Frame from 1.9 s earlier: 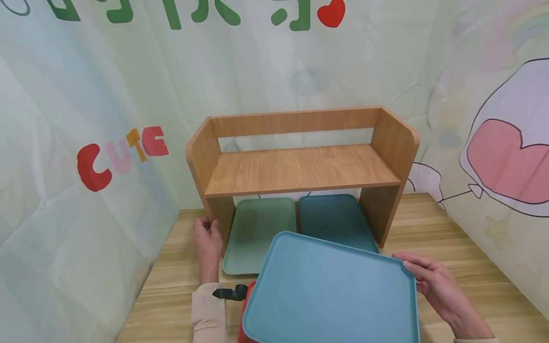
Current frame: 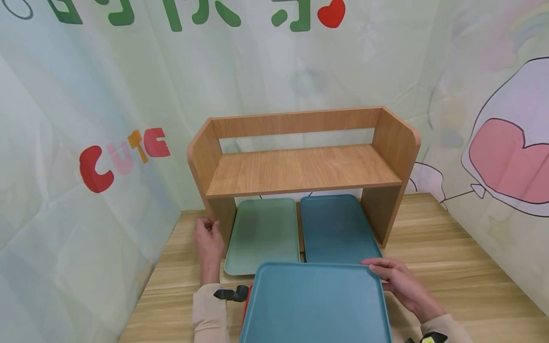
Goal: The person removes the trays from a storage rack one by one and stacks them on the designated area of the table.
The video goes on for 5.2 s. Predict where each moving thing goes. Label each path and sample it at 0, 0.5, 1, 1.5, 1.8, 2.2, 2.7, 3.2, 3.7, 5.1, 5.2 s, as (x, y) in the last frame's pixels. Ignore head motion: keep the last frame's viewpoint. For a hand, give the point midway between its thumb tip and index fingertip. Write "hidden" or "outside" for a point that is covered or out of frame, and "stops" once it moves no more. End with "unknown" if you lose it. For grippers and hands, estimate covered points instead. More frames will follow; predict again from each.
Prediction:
right hand: (352, 263) (347, 266) (343, 267) (341, 270) (344, 273) (345, 275) (344, 276) (343, 275) (344, 275) (373, 259) (372, 258)

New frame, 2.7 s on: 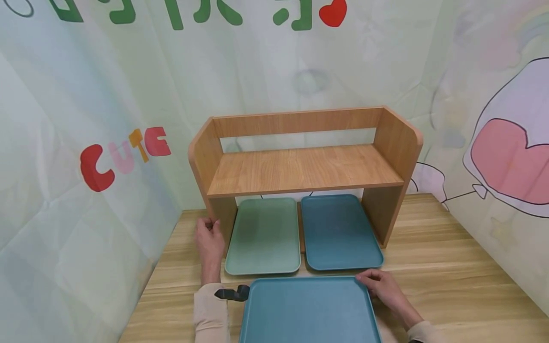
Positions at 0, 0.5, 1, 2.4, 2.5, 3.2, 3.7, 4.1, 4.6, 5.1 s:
right hand: (345, 276) (344, 275) (345, 275) (374, 259) (373, 259) (369, 258) (369, 257) (371, 257) (373, 256) (376, 257)

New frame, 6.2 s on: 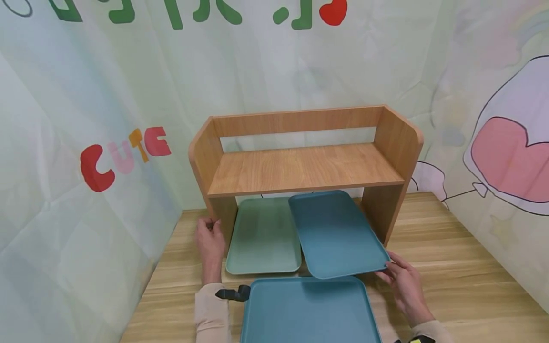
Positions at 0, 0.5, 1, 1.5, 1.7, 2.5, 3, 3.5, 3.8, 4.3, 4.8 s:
blue plastic tray: (337, 232) (333, 238) (326, 248) (320, 258) (319, 263) (312, 284) (309, 294) (309, 303) (309, 308) (311, 312) (312, 314)
right hand: (375, 254) (373, 253) (371, 254) (367, 253) (365, 253) (358, 256) (354, 258) (349, 260) (348, 260) (345, 263) (343, 265)

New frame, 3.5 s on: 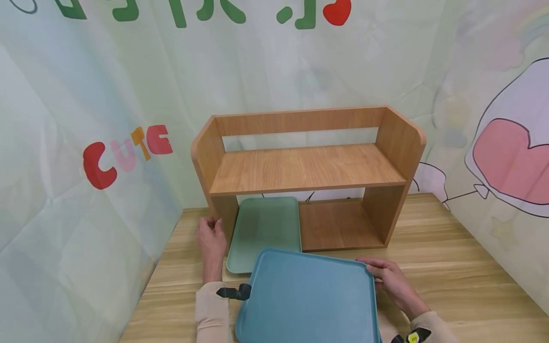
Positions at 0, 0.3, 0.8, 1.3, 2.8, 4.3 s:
blue plastic tray: (310, 303) (310, 308) (311, 312) stops
right hand: (350, 260) (349, 261) (346, 264) (344, 265) (344, 271) (329, 245)

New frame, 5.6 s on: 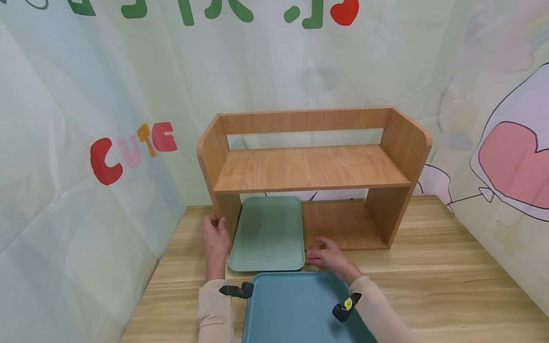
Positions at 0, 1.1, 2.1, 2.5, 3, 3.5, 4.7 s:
light green plastic tray: (269, 232) (268, 232) (268, 230) (270, 229) (275, 227) (280, 233) (294, 244)
right hand: (300, 244) (290, 250) (292, 243) (295, 244) (302, 244) (310, 247) (332, 250)

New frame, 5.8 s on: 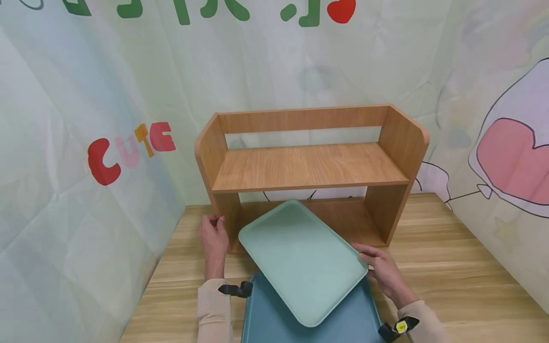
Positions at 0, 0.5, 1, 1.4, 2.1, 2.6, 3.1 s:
light green plastic tray: (302, 260) (302, 274) (305, 286) (308, 295) (313, 306) (316, 311) hidden
right hand: (345, 247) (344, 251) (344, 253) (344, 254) (342, 257) (341, 259) unknown

